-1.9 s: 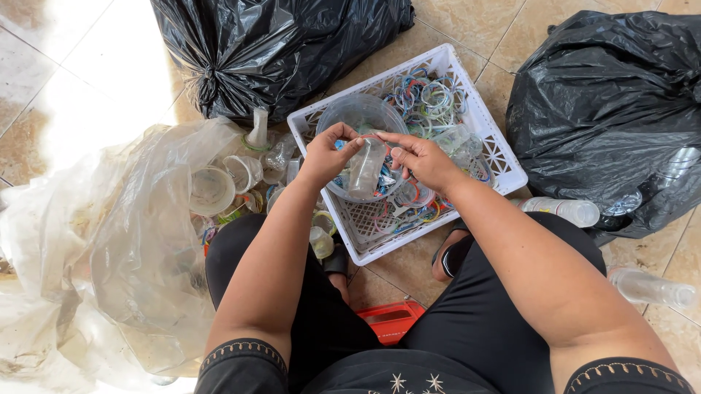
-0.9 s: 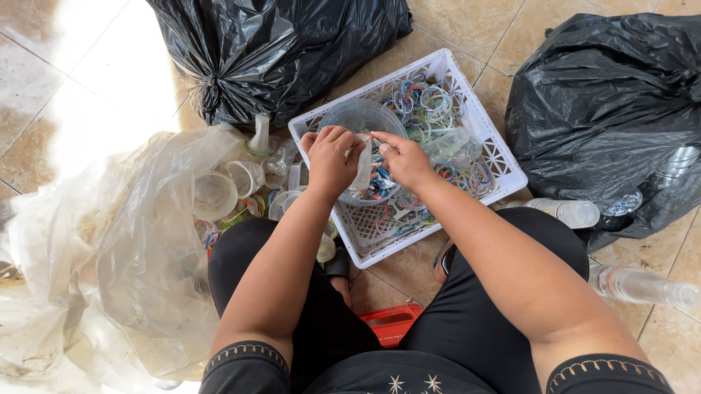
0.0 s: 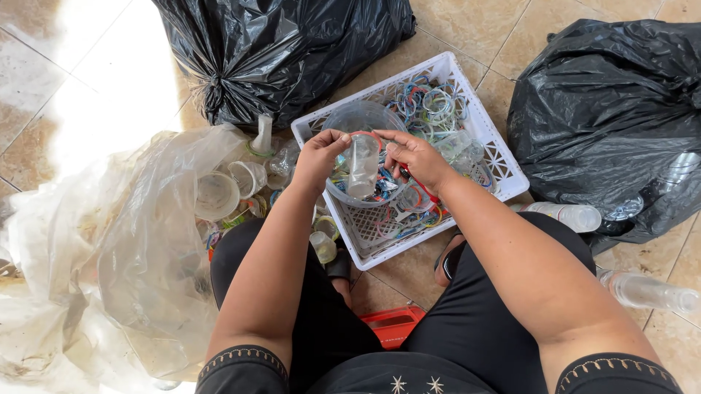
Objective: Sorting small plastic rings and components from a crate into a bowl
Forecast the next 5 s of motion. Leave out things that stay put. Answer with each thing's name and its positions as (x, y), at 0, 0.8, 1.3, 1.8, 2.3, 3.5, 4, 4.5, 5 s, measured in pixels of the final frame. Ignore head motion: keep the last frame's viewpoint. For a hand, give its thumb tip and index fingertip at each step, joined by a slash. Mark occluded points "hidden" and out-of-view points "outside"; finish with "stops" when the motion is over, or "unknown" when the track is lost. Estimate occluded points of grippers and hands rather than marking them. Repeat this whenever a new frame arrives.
red utility knife: (412, 178) (407, 178) (406, 180) (401, 160) (409, 183) (404, 182) (403, 155) (407, 182) (402, 179)
left hand: (347, 138)/(348, 142) (357, 140)/(356, 149) stops
right hand: (390, 145)/(378, 131) (387, 158)/(375, 144) (386, 159)/(374, 145) (399, 148)/(387, 136) (383, 159)/(371, 143) (383, 159)/(371, 143) (397, 145)/(389, 129) (385, 153)/(373, 140) (384, 156)/(372, 142)

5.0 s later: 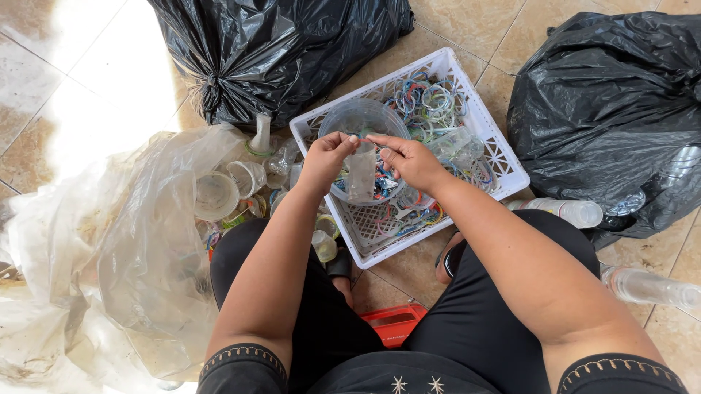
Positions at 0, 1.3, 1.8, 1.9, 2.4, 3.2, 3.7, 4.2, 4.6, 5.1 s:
clear plastic cup with red rim: (360, 173) (363, 159) (363, 165) (364, 161) (367, 143) (394, 109) (662, 225) (675, 269) (610, 281) (560, 281)
red utility knife: (401, 175) (408, 164) (405, 151) (408, 160) (417, 162) (443, 135) outside outside (663, 309) (601, 310)
left hand: (355, 137)/(355, 149) (346, 133)/(353, 135) (356, 138)/(357, 144) (350, 132)/(352, 138) (341, 122)/(346, 141) (353, 140)/(358, 128) (356, 142)/(357, 135) (348, 146)/(347, 140) (352, 147)/(351, 141) (356, 145)/(355, 140)
right hand: (383, 152)/(370, 139) (387, 139)/(377, 125) (399, 135)/(391, 122) (400, 136)/(397, 125) (383, 143)/(393, 137) (422, 104)/(431, 115) (692, 229)/outside outside (632, 290)/(663, 285) (590, 283)/(601, 284)

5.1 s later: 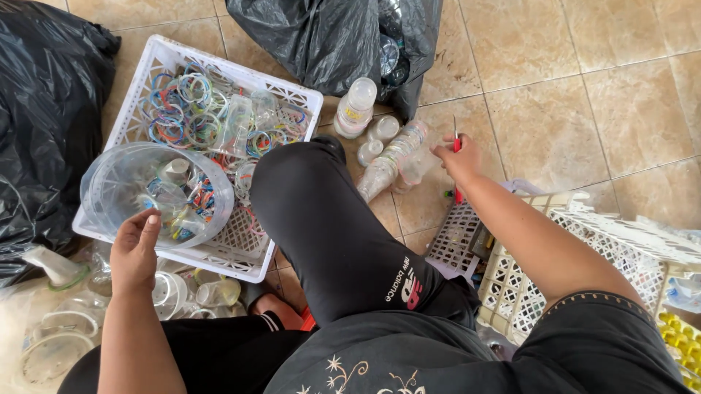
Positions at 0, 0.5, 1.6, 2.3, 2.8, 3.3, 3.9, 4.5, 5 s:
clear plastic cup with red rim: (418, 164) (352, 137) (332, 112) (343, 106) (328, 107) (324, 109) (333, 110) (357, 112) (366, 127)
red utility knife: (458, 160) (399, 141) (362, 209) (352, 203) (356, 180) (465, 83) (472, 89) (461, 101) (449, 114)
tall stack of clear plastic cups: (392, 161) (392, 161) (389, 164) (396, 160) (407, 145) (454, 115) (448, 124) (423, 128) (417, 135)
left hand: (153, 221)/(154, 214) (351, 171)/(329, 114) (353, 121)/(326, 95) (363, 115)/(337, 89) (350, 114)/(322, 87) (345, 114)/(317, 90) (353, 116)/(328, 91) (376, 128)/(356, 96) (380, 140)/(355, 113)
right hand: (434, 148)/(444, 141) (366, 117)/(379, 105) (346, 218)/(362, 186) (359, 216)/(346, 196) (360, 188)/(355, 164) (456, 82)/(476, 72) (454, 99)/(471, 82) (421, 120)/(441, 94) (419, 100)/(431, 89)

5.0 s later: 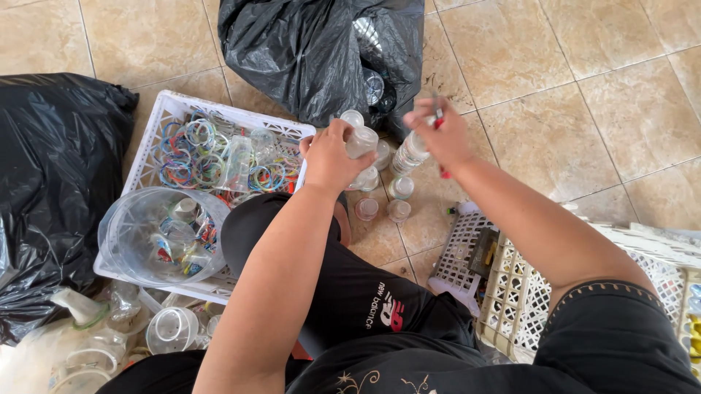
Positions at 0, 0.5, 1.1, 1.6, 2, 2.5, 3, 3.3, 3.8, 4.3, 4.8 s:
clear plastic cup with red rim: (360, 147) (388, 125) (435, 122) (423, 135) (438, 133) hidden hidden hidden hidden hidden hidden
red utility knife: (439, 129) (438, 125) (465, 127) (448, 126) (476, 126) (310, 153) (202, 193) (202, 168) (213, 143) (200, 149) (199, 172)
left hand: (375, 158)/(349, 135) (384, 155)/(354, 116) (385, 153)/(358, 125) (382, 154)/(357, 123) (277, 140)/(254, 122) (156, 279)/(146, 281) (134, 293)/(126, 297) (111, 296)/(103, 297) (102, 308)/(94, 309) (102, 309)/(95, 311) (31, 346)/(18, 347)
right hand: (409, 118)/(420, 107) (398, 119)/(413, 99) (437, 121)/(448, 103) (421, 138)/(432, 116) (445, 108)/(468, 85) (264, 103)/(247, 90) (158, 188)/(161, 174) (157, 161)/(158, 146) (171, 122)/(179, 114) (157, 130)/(160, 124) (156, 149)/(145, 136)

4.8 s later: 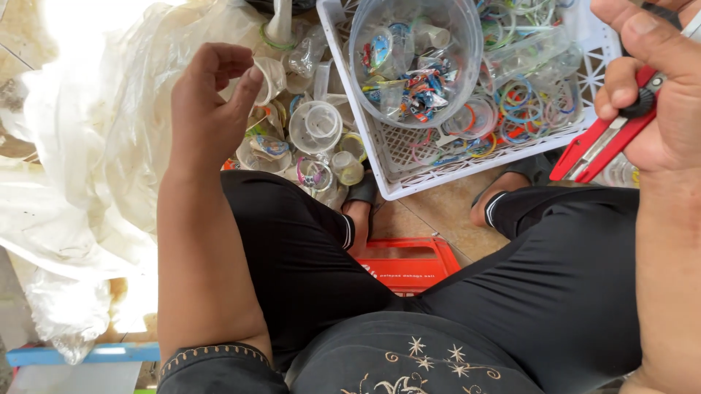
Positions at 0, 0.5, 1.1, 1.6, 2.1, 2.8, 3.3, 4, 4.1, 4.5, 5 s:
red utility knife: (622, 123) (612, 120) (671, 93) (690, 83) (679, 84) (692, 86) (540, 131) (482, 135) (506, 117) (526, 90) (525, 96)
left hand: (260, 76)/(248, 61) (252, 79)/(239, 63) (241, 82)/(229, 68) (252, 83)/(240, 73) (278, 95)/(271, 82) (381, 163)/(390, 154) (385, 166)/(395, 153) (213, 188)/(204, 172) (215, 207)/(209, 196) (258, 208)/(252, 196) (289, 176)/(284, 178)
right hand: (646, 33)/outside (640, 26)/(606, 3) outside outside outside outside (494, 93)/(490, 68) (438, 139)/(432, 82) (458, 116)/(459, 62) (481, 74)/(494, 38) (481, 80)/(491, 43)

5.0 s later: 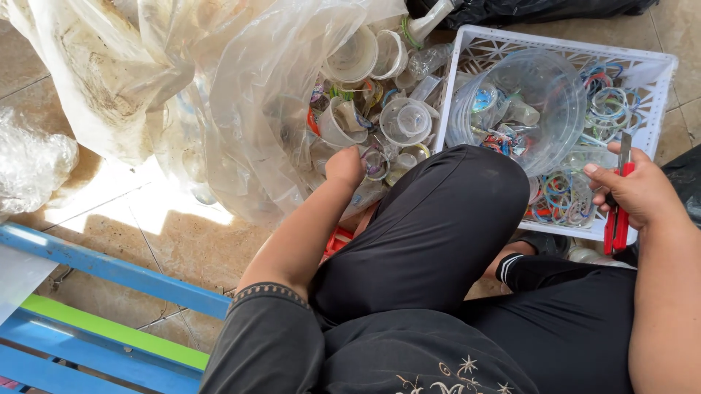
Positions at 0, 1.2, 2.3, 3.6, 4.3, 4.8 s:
red utility knife: (620, 197) (607, 193) (584, 195) (603, 198) stops
clear plastic cup with pink rim: (375, 164) (583, 140) (561, 152) (566, 142) (562, 151) (567, 140)
left hand: (361, 161)/(354, 161) (565, 190)/(600, 108) (555, 189)/(580, 131) (562, 150)/(554, 133) (553, 164)/(545, 145) (553, 150)/(545, 136)
right hand: (594, 168)/(609, 146) (589, 159)/(594, 149) (574, 163)/(578, 164) (590, 152)/(588, 150) (592, 150)/(586, 152) (573, 160)/(588, 144)

